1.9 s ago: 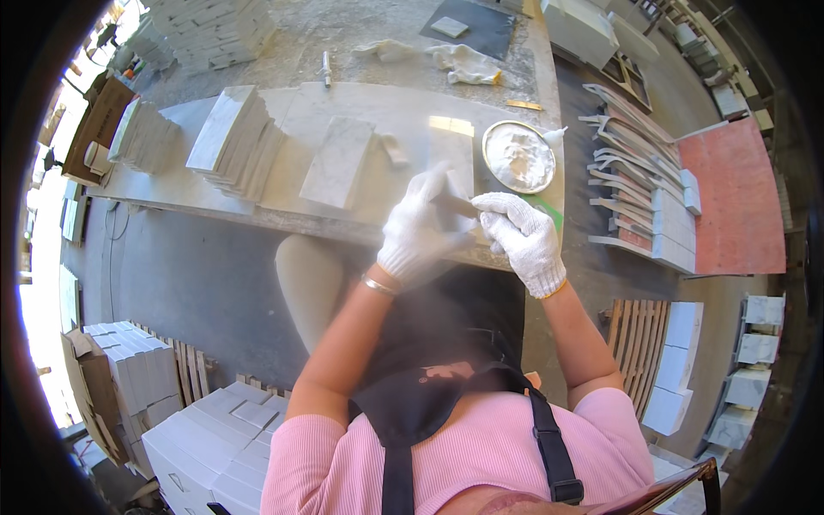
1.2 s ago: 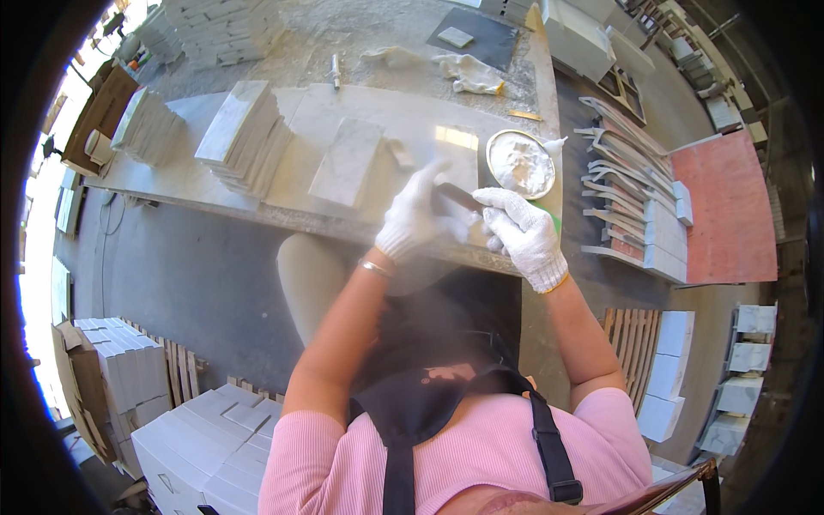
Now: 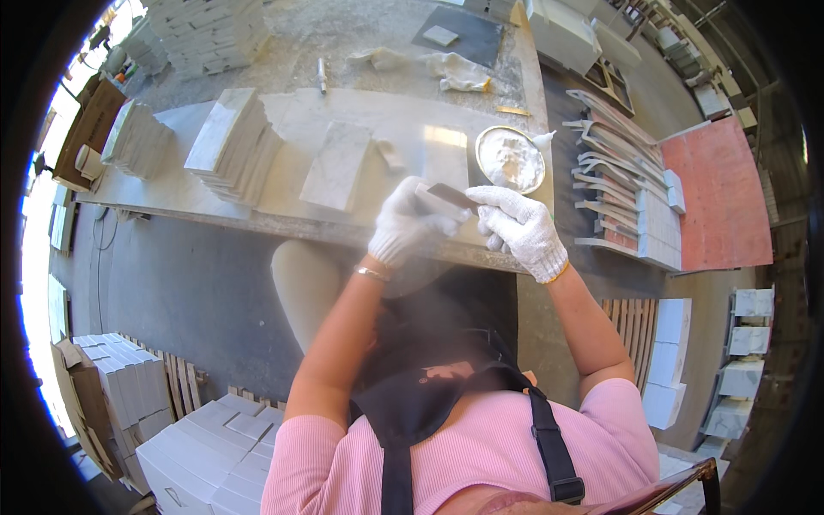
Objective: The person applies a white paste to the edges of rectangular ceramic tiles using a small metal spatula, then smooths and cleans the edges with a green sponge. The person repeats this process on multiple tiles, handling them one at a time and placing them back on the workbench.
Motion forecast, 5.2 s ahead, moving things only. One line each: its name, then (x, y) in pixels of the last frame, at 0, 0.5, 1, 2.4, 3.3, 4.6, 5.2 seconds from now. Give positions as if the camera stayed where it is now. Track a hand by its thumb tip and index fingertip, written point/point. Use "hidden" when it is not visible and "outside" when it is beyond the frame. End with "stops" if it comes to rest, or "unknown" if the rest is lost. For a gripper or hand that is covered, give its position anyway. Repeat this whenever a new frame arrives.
small metal spatula: (452, 196) (450, 187) (453, 191) (433, 207) (530, 173) stops
green sponge block: (542, 216) (542, 216) (542, 216) (542, 216) (542, 216) (600, 252) (587, 242)
white marbled rectangular tile: (440, 211) (437, 205) (437, 207) (432, 227) (444, 193) (530, 244) (532, 247)
left hand: (456, 225)/(440, 195) (452, 221)/(436, 196) (456, 221)/(442, 202) (448, 226)/(432, 203) (460, 211)/(473, 192) (531, 274)/(539, 235) (529, 276)/(540, 233)
right hand: (486, 211)/(471, 191) (476, 208)/(465, 190) (480, 210)/(468, 191) (463, 232)/(456, 202) (536, 180)/(536, 174) (590, 259)/(589, 241) (568, 256)/(575, 237)

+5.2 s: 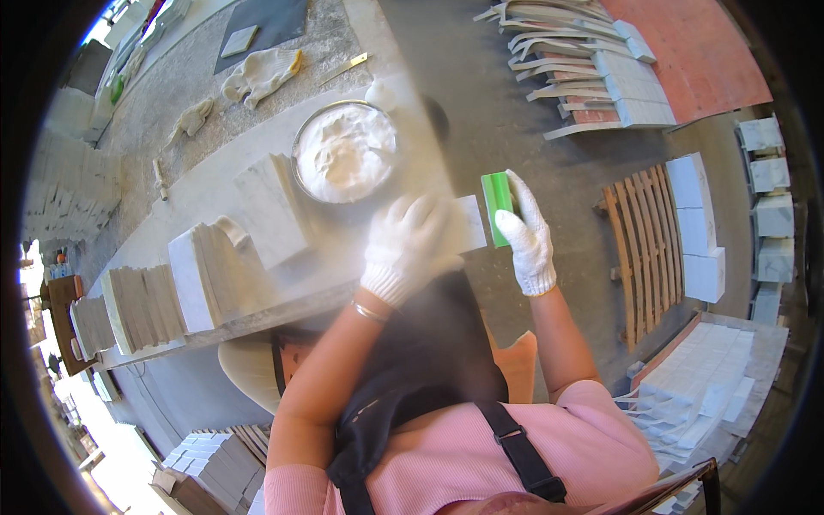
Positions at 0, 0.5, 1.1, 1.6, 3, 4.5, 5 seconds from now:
green sponge block: (498, 209) (485, 195) (495, 201) (485, 195) (488, 228) (487, 233) (488, 222)
left hand: (453, 265)/(442, 207) (454, 264)/(444, 208) (453, 264)/(443, 208) (451, 262)/(441, 207) (450, 255)/(441, 189) stops
right hand: (496, 218)/(503, 180) (482, 209)/(496, 172) (491, 209)/(502, 171) (480, 209)/(496, 170) (491, 244)/(494, 197) (495, 250)/(493, 201) (494, 231)/(485, 197)

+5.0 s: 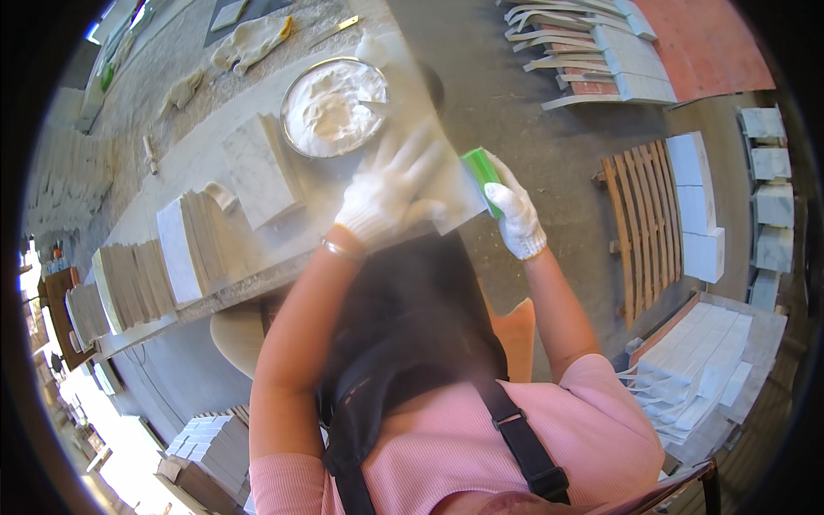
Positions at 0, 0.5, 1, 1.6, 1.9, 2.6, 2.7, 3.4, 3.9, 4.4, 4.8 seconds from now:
green sponge block: (484, 178) (479, 171) (486, 175) (521, 197) (533, 214) (382, 180) (380, 187) stops
white marbled rectangular tile: (435, 191) (435, 191) (437, 189) (441, 192) (448, 189) (342, 255) (345, 258) (386, 281) (381, 289) (379, 300) (377, 301)
left hand: (446, 209)/(435, 144) (445, 209)/(434, 144) (445, 210)/(433, 144) (425, 221)/(456, 155) (437, 197)/(454, 165) (367, 290)/(319, 239) (369, 288)/(325, 244) (398, 306)/(368, 265) (387, 304)/(360, 278) (394, 325)/(352, 282) (394, 329)/(349, 281)
right hand: (491, 187)/(481, 154) (488, 189)/(481, 148) (491, 191)/(486, 150) (530, 203)/(523, 173) (546, 222)/(535, 185) (393, 206)/(383, 159) (382, 241)/(378, 175) (406, 240)/(395, 205) (388, 256)/(378, 211) (417, 250)/(400, 221) (404, 289)/(387, 256)

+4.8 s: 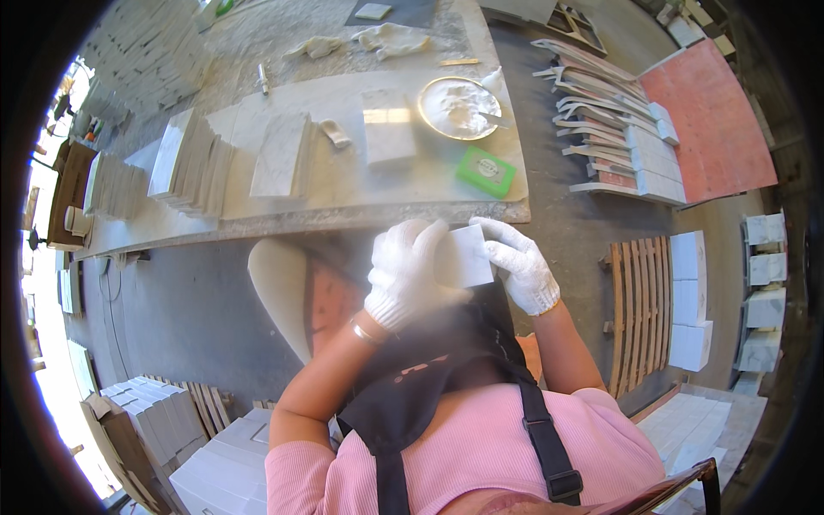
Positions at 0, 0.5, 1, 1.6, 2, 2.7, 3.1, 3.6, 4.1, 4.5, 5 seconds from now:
white marbled rectangular tile: (452, 259) (452, 244) (447, 213) (365, 179) (279, 151) stops
white marbled rectangular tile: (388, 126) (388, 126) (388, 126) (388, 126) (388, 126) (390, 128) (395, 169) (394, 173) (399, 186) (417, 218) (438, 242)
left hand: (459, 288)/(446, 225) (423, 283)/(407, 219) (340, 229)/(360, 218) (316, 211)/(331, 201) (250, 174)/(257, 171) (373, 177)/(365, 158) (366, 213)/(376, 203) (402, 196)/(374, 172) (350, 184)/(363, 170) (389, 210)/(401, 200) (412, 234)/(423, 224)
right hand: (489, 242)/(472, 223) (500, 237)/(483, 224) (498, 198)/(477, 187) (463, 136)/(425, 150) (460, 151)/(437, 158) (423, 190)/(422, 159) (441, 194)/(425, 197) (420, 202)/(412, 210) (436, 218)/(422, 223) (442, 240)/(437, 238) (476, 165)/(467, 160)

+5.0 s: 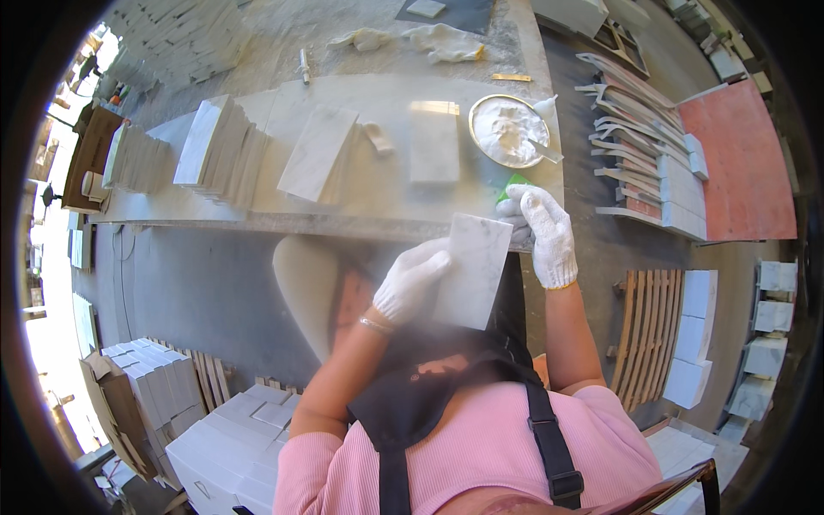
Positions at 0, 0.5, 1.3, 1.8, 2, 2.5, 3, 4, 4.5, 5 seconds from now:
white marbled rectangular tile: (472, 270) (465, 253) (446, 233) (449, 235) (459, 249) (490, 248) (487, 249) (466, 274) (455, 261) (444, 257)
left hand: (448, 258)/(459, 246) (438, 250)/(447, 231) (426, 257)/(431, 239) (431, 263)/(431, 236) (435, 272)/(437, 240) (440, 258)/(452, 283) (443, 266)/(446, 289) (445, 278)/(455, 270) (420, 271)/(415, 252) (414, 267)/(409, 247)
right hand: (521, 198)/(511, 188) (504, 195)/(517, 168) (490, 276)/(488, 216) (496, 286)/(497, 216) (492, 275)/(504, 220) (528, 241)/(534, 243) (531, 236)/(532, 245) (506, 246)/(490, 213) (503, 216)/(483, 200) (500, 234)/(486, 204)

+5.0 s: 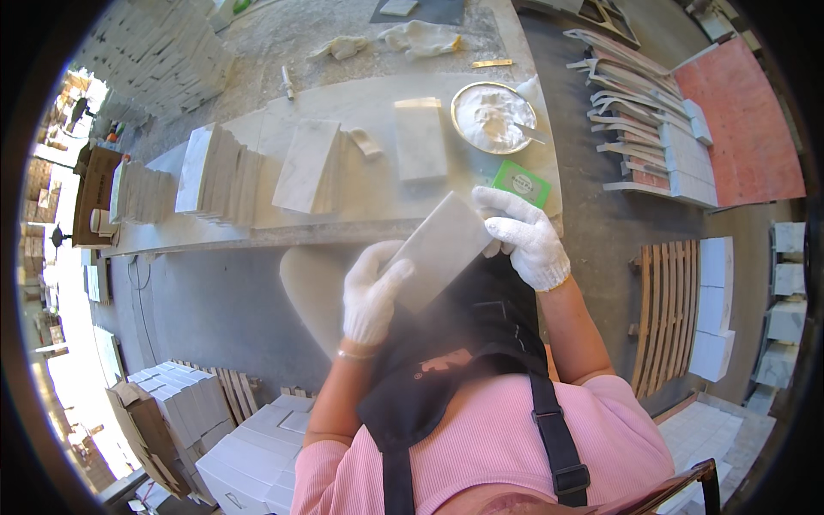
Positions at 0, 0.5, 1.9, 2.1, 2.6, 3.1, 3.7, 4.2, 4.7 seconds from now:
white marbled rectangular tile: (436, 252) (359, 200) (302, 153) (246, 140) (194, 161) (189, 170) stops
white marbled rectangular tile: (421, 139) (421, 139) (421, 139) (421, 139) (421, 139) (420, 140) (433, 189) (440, 215) (463, 241)
left hand: (409, 265)/(404, 246) (326, 216)/(330, 207) (328, 178)/(289, 148) (275, 169)/(230, 134) (219, 169)/(186, 151) (408, 177)/(394, 165) (429, 228)/(428, 218) (436, 258)/(435, 226) (444, 277)/(453, 249)
right hand: (491, 224)/(475, 195) (487, 235)/(476, 190) (455, 209)/(453, 177) (457, 215)/(457, 189) (462, 210)/(464, 181) (446, 203)/(451, 173) (454, 222)/(448, 218) (472, 248)/(459, 242) (488, 224)/(478, 230)

